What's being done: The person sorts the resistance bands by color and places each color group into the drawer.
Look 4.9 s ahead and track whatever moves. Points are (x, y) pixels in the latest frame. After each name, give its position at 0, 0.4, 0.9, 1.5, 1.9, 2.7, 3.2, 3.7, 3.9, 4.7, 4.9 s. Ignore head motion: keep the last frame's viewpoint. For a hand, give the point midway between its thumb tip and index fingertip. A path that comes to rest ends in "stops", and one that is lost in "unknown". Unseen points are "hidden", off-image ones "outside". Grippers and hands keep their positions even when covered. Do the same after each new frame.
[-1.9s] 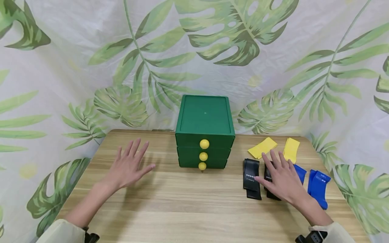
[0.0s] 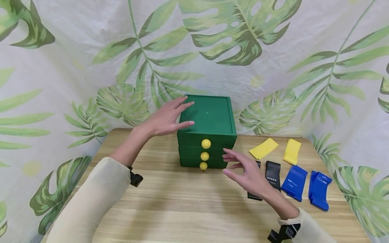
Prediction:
green drawer with yellow knob: (207, 140) (207, 140) (207, 140) (207, 140) (207, 140) (207, 145) (206, 152) (207, 156) (206, 158) stops
right hand: (216, 159) (208, 153) (202, 147) (198, 145) (197, 144) (197, 152) (197, 162) (197, 170) (197, 173) (206, 179) (214, 183)

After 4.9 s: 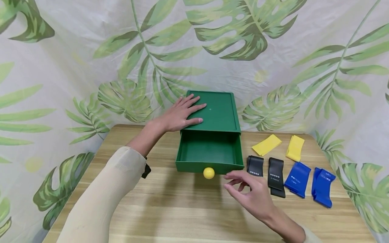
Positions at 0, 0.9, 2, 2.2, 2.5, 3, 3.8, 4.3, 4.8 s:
black resistance band: (255, 171) (255, 171) (255, 171) (255, 171) (254, 175) (255, 175) (255, 166) (258, 154) (263, 139)
right hand: (218, 180) (249, 165) (248, 160) (248, 160) (247, 159) (247, 160) (252, 153) (258, 145) (270, 132)

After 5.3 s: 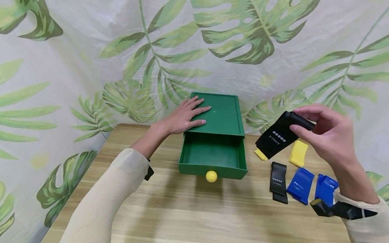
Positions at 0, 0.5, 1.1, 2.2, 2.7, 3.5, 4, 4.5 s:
black resistance band: (280, 136) (266, 129) (234, 126) (207, 145) (212, 149) (216, 152) stops
right hand: (285, 121) (271, 113) (237, 110) (204, 132) (211, 136) (217, 139) (229, 136) (248, 136)

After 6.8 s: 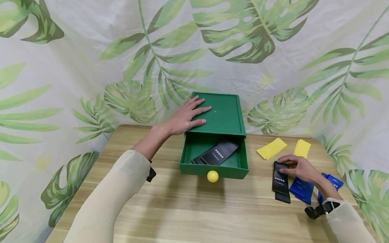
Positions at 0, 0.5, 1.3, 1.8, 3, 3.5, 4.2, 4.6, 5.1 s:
black resistance band: (281, 182) (280, 181) (282, 182) (282, 183) (278, 167) (281, 158) (283, 145) (280, 139) (267, 131)
right hand: (270, 166) (271, 167) (273, 167) (273, 165) (276, 155) (283, 145) (290, 134) (291, 127) (278, 117)

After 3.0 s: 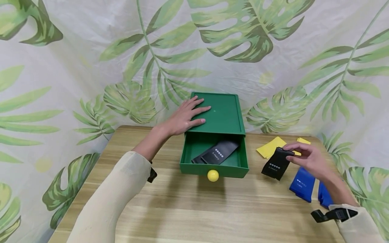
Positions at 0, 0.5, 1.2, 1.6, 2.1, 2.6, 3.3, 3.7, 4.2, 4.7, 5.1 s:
black resistance band: (277, 164) (279, 154) (281, 142) (279, 135) (265, 128) (241, 126) (212, 138) (205, 144) (212, 150) (215, 151) (217, 151)
right hand: (276, 154) (283, 144) (289, 132) (290, 125) (276, 115) (250, 114) (217, 125) (209, 132) (214, 140) (219, 141) (223, 140)

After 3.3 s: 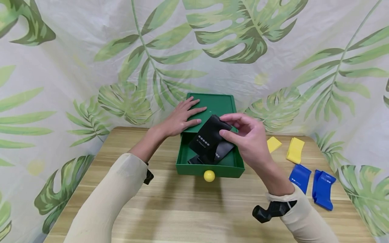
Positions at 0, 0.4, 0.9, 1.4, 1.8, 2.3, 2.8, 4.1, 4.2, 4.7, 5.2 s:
black resistance band: (208, 138) (200, 144) (207, 150) (211, 151) (213, 151) stops
right hand: (212, 126) (205, 133) (210, 140) (215, 142) (219, 141) (225, 141) (225, 153) (206, 179) (205, 179) (203, 177) (203, 173)

